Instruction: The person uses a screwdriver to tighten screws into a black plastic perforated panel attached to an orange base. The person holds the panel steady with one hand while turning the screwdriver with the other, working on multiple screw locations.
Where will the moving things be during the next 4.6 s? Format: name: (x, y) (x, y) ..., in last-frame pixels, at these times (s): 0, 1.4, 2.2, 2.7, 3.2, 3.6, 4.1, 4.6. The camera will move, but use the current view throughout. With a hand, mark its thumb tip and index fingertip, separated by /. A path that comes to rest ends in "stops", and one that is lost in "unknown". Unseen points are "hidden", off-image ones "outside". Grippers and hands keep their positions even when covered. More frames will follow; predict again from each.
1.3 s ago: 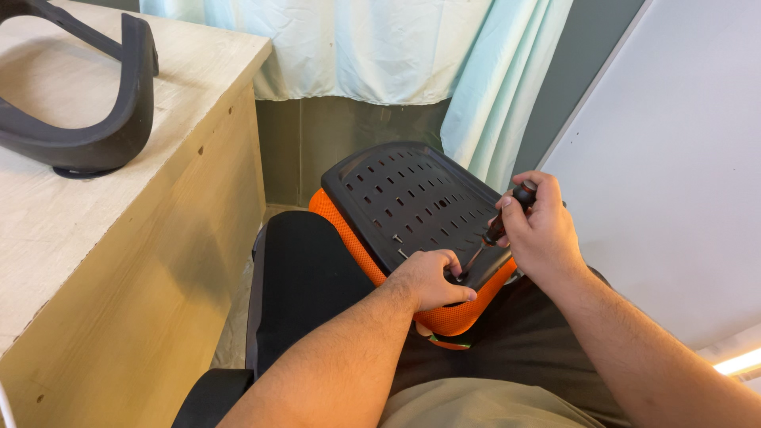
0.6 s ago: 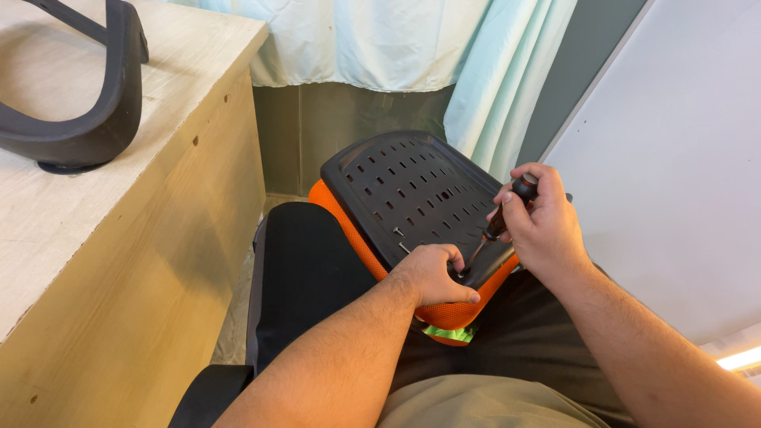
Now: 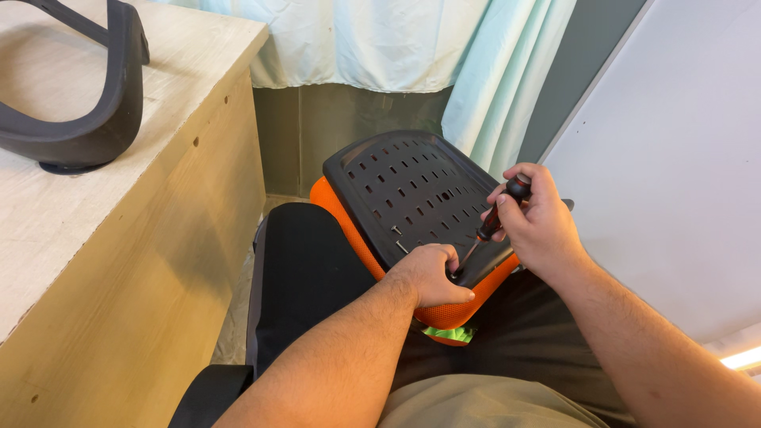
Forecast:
left hand: (467, 301)/(450, 274) (467, 273)/(446, 278) stops
right hand: (503, 196)/(507, 176) (497, 190)/(480, 165) (497, 179)/(482, 169) (510, 181)/(489, 168) (504, 178)/(494, 159) (509, 181)/(490, 164) (500, 180)/(490, 168) (509, 179)/(490, 163)

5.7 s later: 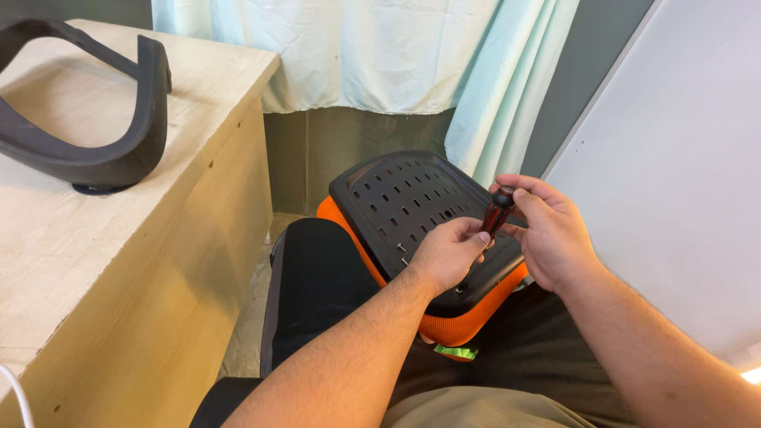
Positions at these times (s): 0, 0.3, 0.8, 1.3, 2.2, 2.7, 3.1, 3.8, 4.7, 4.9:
left hand: (492, 233)/(494, 231) (490, 241)/(487, 237) (487, 287)/(470, 270) (479, 305)/(456, 286) (474, 306)/(451, 289) (472, 301)/(449, 286) stops
right hand: (521, 191)/(502, 182) (520, 188)/(499, 184) (519, 190)/(502, 181) (513, 194)/(497, 183) (513, 195)/(501, 179) (508, 194)/(492, 182) (502, 197)/(488, 182) (507, 196)/(489, 184) (496, 197)/(485, 186) (513, 197)/(492, 183)

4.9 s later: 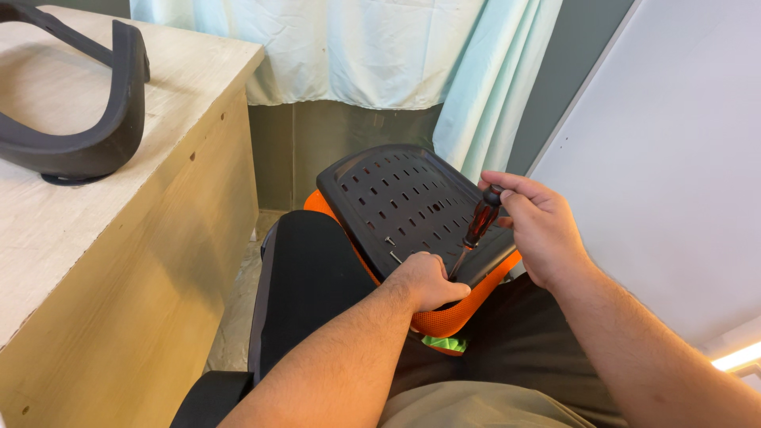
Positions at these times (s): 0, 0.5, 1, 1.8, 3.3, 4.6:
right hand: (506, 192)/(485, 178) (489, 191)/(478, 178) (501, 191)/(483, 176) (496, 189)/(482, 177) (504, 192)/(485, 178) (503, 187)/(483, 174)

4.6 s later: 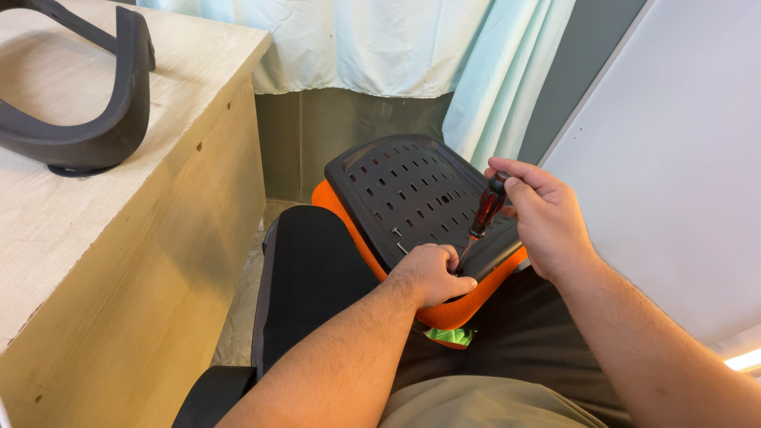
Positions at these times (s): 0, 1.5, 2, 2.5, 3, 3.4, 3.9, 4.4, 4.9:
right hand: (511, 180)/(491, 167) (498, 185)/(488, 176) (509, 184)/(490, 170) (498, 185)/(485, 176) (507, 182)/(490, 166) (504, 183)/(484, 170) (493, 180)/(482, 168) (500, 179)/(485, 167) (508, 179)/(493, 164)

